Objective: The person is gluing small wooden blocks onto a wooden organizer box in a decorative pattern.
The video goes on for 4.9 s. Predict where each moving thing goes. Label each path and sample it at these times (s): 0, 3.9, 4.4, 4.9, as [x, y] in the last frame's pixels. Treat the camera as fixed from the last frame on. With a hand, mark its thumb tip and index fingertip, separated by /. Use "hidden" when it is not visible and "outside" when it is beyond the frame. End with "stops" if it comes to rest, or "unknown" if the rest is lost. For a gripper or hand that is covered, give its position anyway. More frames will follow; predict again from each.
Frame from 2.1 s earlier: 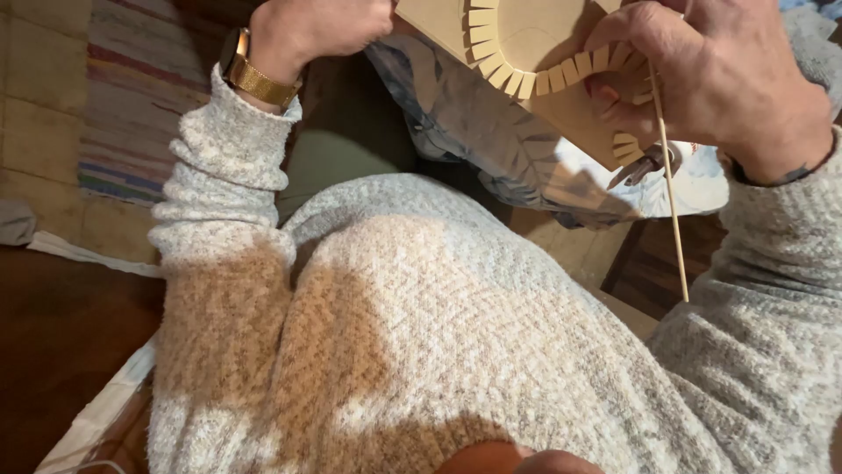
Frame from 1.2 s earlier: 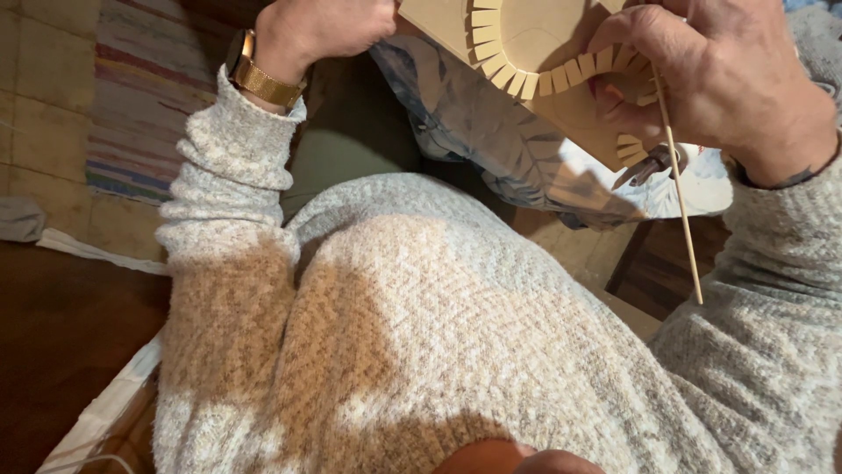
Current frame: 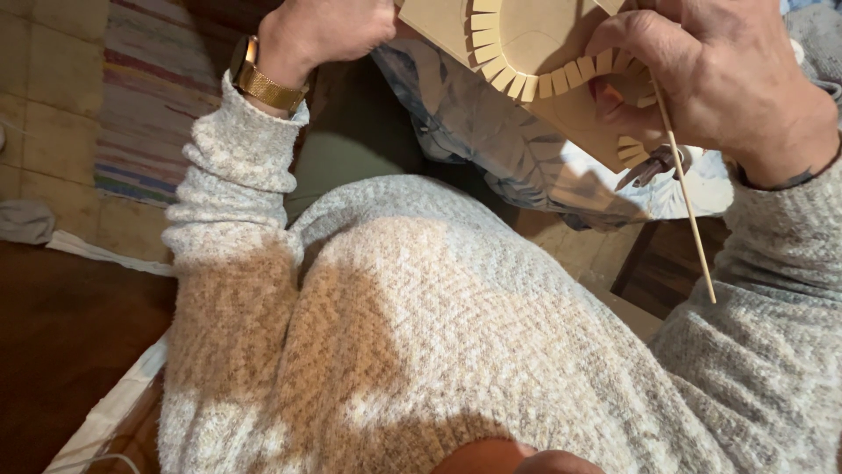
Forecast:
wooden organizer box with wavy trim: [549, 54] [496, 66] stops
long wooden skewer: [680, 165] [615, 198] [610, 196] [606, 196]
right hand: [612, 99]/[615, 43] [555, 116]/[562, 64] [550, 120]/[548, 57] [547, 111]/[555, 65]

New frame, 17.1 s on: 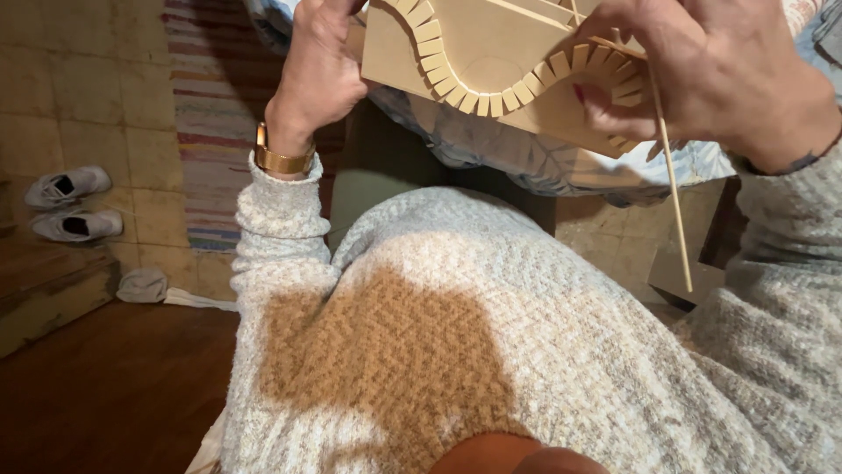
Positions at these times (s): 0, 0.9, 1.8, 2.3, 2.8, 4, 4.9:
wooden organizer box with wavy trim: [503, 66] [503, 66] [500, 67] [528, 62] [511, 52] [503, 61] [502, 62]
long wooden skewer: [667, 151] [648, 149] [646, 152] [808, 235] [694, 176] [648, 176] [649, 175]
left hand: [411, 49]/outside [411, 53]/outside [411, 51]/outside [423, 47]/outside [417, 45]/outside [421, 64]/outside [417, 64]/outside
right hand: [592, 91]/[604, 25] [588, 90]/[601, 28] [590, 83]/[609, 37] [648, 91]/[683, 42] [631, 101]/[665, 63] [597, 99]/[617, 68] [595, 99]/[617, 73]

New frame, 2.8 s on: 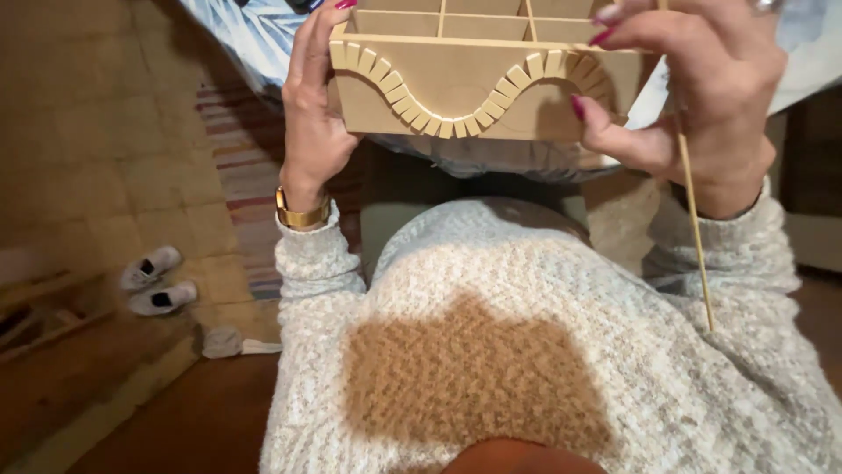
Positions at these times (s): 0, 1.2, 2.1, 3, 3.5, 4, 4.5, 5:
wooden organizer box with wavy trim: [480, 74] [471, 86] stops
long wooden skewer: [685, 161] [640, 167] stops
left hand: [394, 88]/[338, 9] [403, 103]/[338, 22] [399, 103]/[340, 24] [400, 105]/[340, 27] [400, 107]/[339, 26] [399, 107]/[342, 26] stops
right hand: [605, 97]/[626, 56] [572, 100]/[581, 69] [570, 101]/[583, 73] [574, 95]/[586, 71] [576, 98]/[584, 70] [584, 104]/[602, 73] stops

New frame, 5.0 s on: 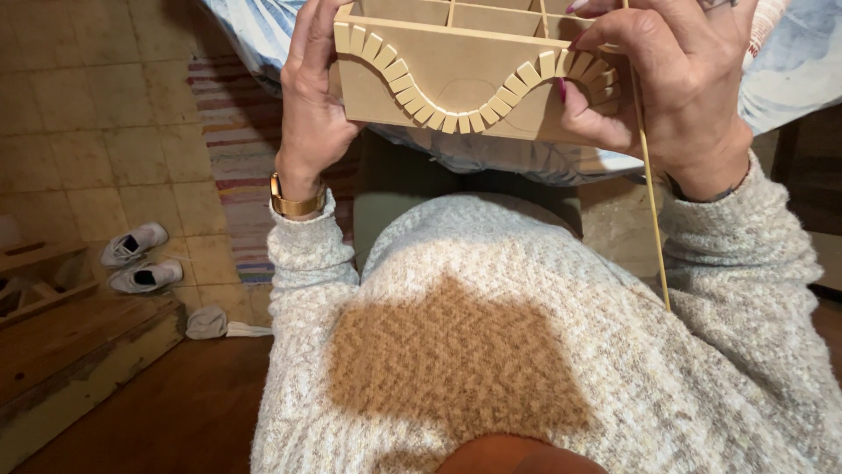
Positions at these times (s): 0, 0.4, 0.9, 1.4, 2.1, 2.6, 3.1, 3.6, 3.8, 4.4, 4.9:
wooden organizer box with wavy trim: [476, 68] [475, 69] [475, 70] [474, 71] [487, 67] [495, 70] [485, 47] [474, 31] [482, 30] [485, 20] outside
long wooden skewer: [646, 155] [645, 156] [642, 157] [641, 158] [796, 252] [766, 212] [766, 190] [782, 121] [781, 105] outside outside
left hand: [401, 89]/outside [398, 87]/outside [398, 88]/outside [398, 89]/outside [393, 76]/outside [404, 78]/outside [401, 62]/outside [392, 42]/outside [389, 35]/outside [393, 59]/outside [553, 150]/[521, 85]
right hand: [597, 88]/[615, 57] [595, 90]/[614, 57] [590, 92]/[613, 58] [587, 93]/[612, 57] [797, 83]/[793, 74] [776, 73]/[757, 69] [758, 43]/[760, 40] [758, 2]/outside outside outside outside

